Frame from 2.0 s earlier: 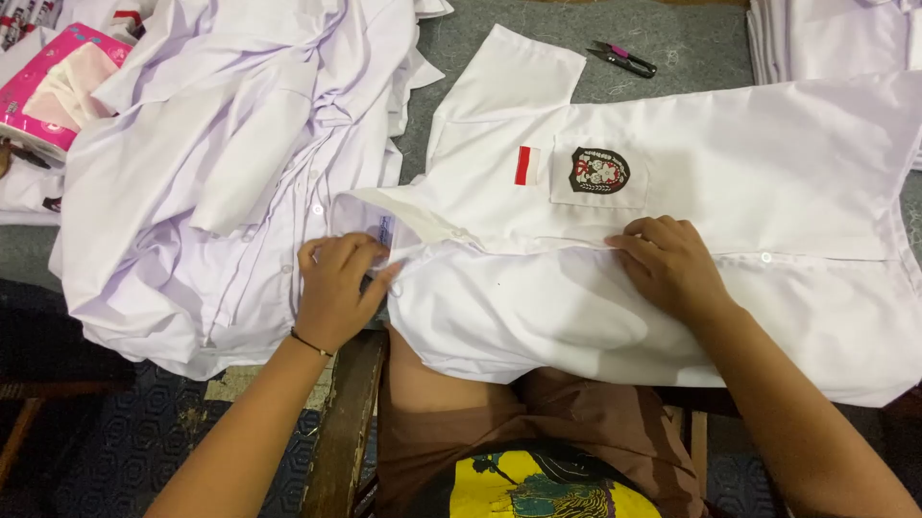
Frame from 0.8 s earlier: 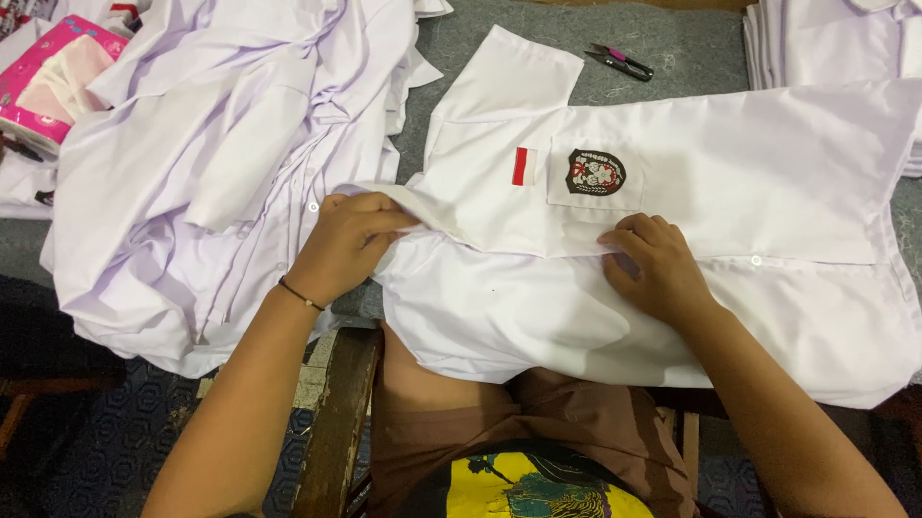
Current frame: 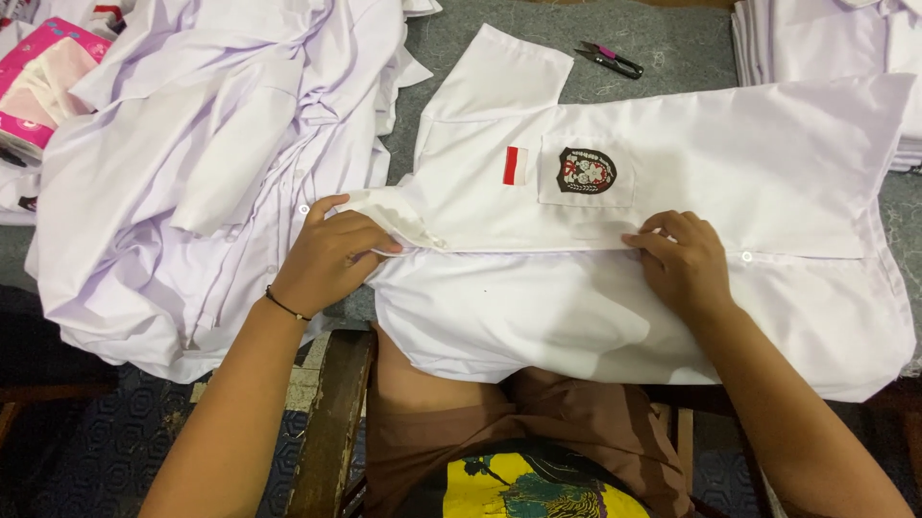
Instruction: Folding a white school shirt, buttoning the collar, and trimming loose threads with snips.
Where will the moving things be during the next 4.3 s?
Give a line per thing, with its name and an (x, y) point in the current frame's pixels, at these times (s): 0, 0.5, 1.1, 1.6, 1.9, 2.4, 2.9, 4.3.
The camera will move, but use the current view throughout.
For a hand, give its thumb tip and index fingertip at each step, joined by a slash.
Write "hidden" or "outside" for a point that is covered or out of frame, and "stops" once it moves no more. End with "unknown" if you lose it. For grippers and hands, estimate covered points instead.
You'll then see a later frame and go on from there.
left hand: (381, 246)/(387, 254) (402, 288)/(394, 251) (506, 252)/(514, 236) (500, 239)/(509, 229) (502, 233)/(506, 233) (512, 235)/(519, 233) (510, 233)/(516, 237) (511, 246)/(517, 248)
right hand: (643, 242)/(634, 243) (640, 252)/(628, 244) (536, 255)/(535, 250) (514, 252)/(515, 243) (516, 249)/(518, 240) (516, 253)/(523, 246) (518, 251)/(527, 251) (522, 248)/(526, 240)

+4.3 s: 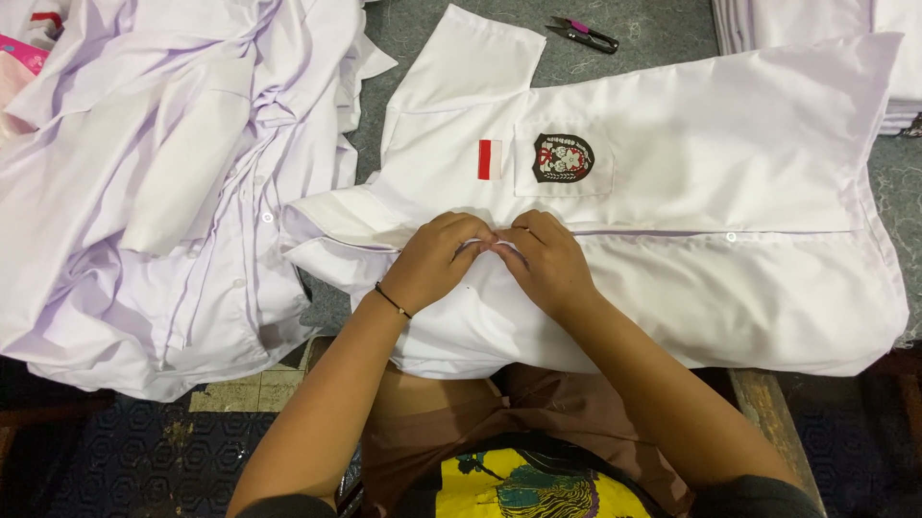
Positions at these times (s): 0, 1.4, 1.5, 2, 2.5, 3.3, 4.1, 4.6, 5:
left hand: (485, 243)/(492, 245) (479, 238)/(481, 241) (483, 241)/(482, 244) (486, 240)/(488, 242) (463, 251)/(475, 248) (475, 266)/(490, 258) (481, 259)/(484, 236) (542, 231)/(556, 234) (555, 239)/(559, 226)
right hand: (498, 244)/(502, 235) (494, 241)/(504, 235) (496, 243)/(504, 237) (504, 244)/(509, 241) (509, 249)/(507, 245) (544, 246)/(539, 241) (596, 239)/(591, 228) (591, 239)/(586, 233) (576, 258)/(571, 253)

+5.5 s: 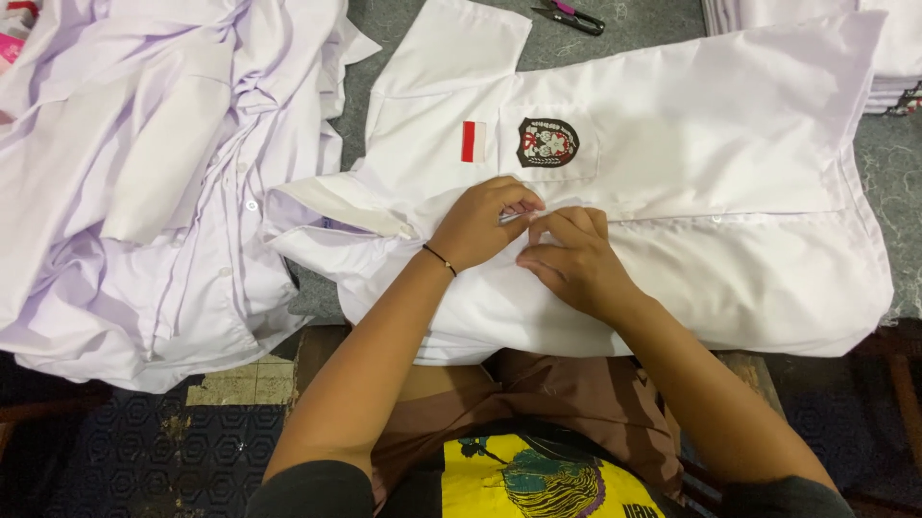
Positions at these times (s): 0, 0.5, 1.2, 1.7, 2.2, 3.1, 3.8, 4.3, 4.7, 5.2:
left hand: (532, 217)/(538, 206) (533, 215)/(540, 211) (537, 214)/(542, 205) (543, 207)/(544, 204) (554, 221)/(552, 211) (547, 215)/(555, 205) (545, 222)/(550, 213) (545, 216)/(550, 213) stops
right hand: (523, 262)/(524, 259) (558, 342)/(553, 329) (570, 213)/(566, 198) (556, 230)/(564, 217) (559, 225)/(562, 216) (561, 222)/(563, 214) (551, 231)/(560, 224) stops

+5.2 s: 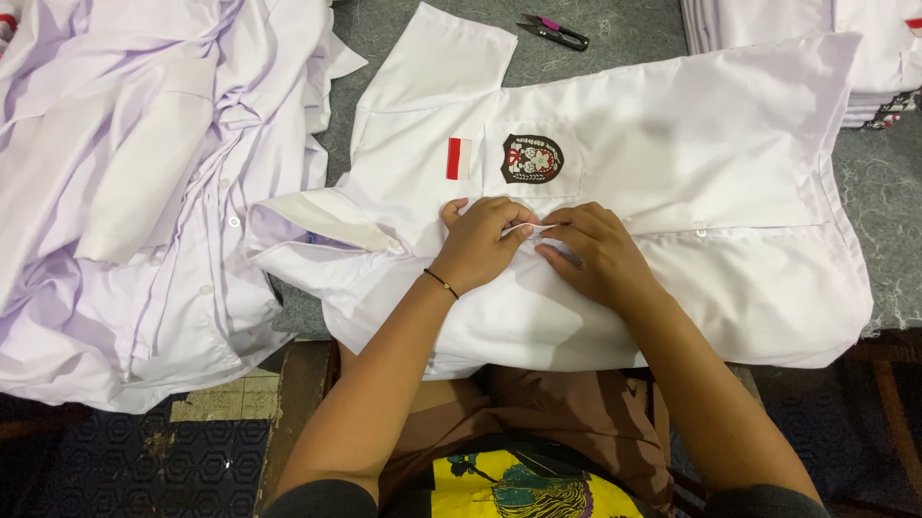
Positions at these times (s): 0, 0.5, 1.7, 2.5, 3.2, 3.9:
left hand: (529, 227)/(532, 225) (532, 226)/(533, 227) (533, 244)/(534, 240) (535, 246)/(533, 248) (454, 255)/(453, 228) (449, 253)/(455, 232)
right hand: (542, 247)/(545, 235) (544, 244)/(548, 237) (547, 238)/(553, 242) (548, 238)/(558, 245) (665, 242)/(659, 238) (802, 188)/(819, 218)

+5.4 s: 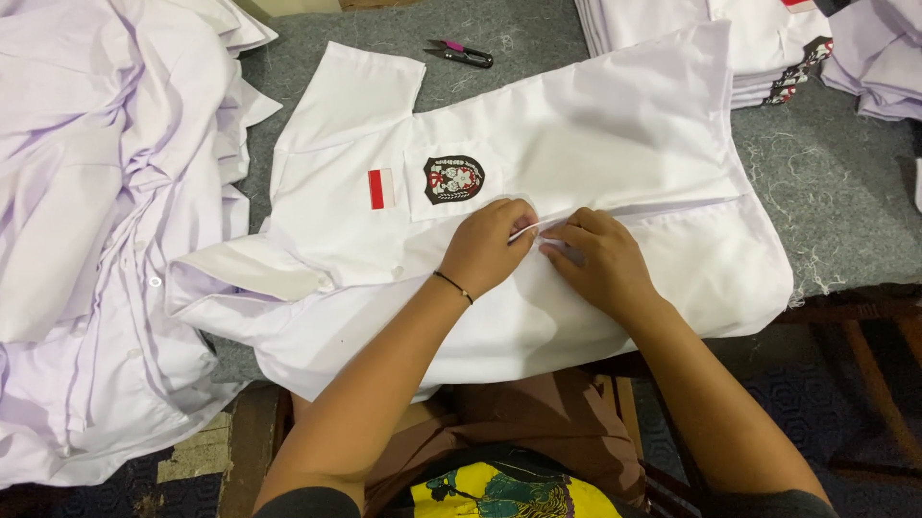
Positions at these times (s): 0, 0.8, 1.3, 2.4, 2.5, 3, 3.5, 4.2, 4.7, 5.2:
left hand: (530, 234)/(532, 227) (534, 233)/(537, 233) (534, 232)/(537, 233) (540, 243)/(540, 238) (541, 248)/(536, 236) (537, 244)/(534, 253) (537, 252)/(535, 252) (524, 254)/(525, 246) (463, 242)/(461, 219) (369, 241)/(353, 217)
right hand: (549, 248)/(550, 237) (548, 245)/(552, 238) (548, 244)/(553, 240) (554, 239)/(558, 242) (556, 237)/(559, 243) (558, 235)/(561, 244) (557, 245)/(560, 244) (677, 208)/(683, 202) (706, 206)/(701, 190) (709, 199)/(701, 194)

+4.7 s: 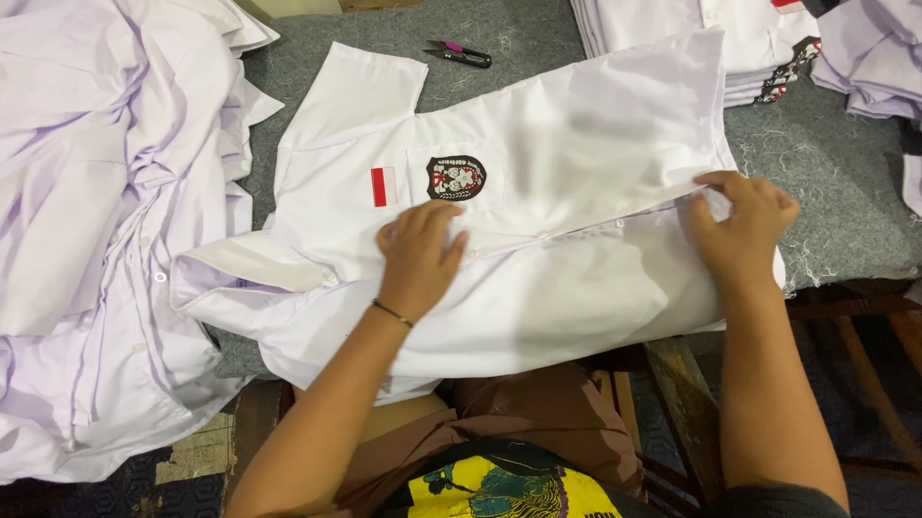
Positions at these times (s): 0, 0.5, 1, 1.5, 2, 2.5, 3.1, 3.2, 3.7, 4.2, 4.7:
left hand: (463, 236)/(462, 214) (371, 236)/(355, 212) (477, 228)/(484, 210) (608, 213)/(606, 208) (612, 215)/(611, 210) stops
right hand: (700, 200)/(695, 184) (703, 195)/(695, 189) (678, 214)/(677, 206) (619, 230)/(621, 215) (621, 232)/(622, 219) (618, 240)/(624, 226) (622, 228)/(627, 221) stops

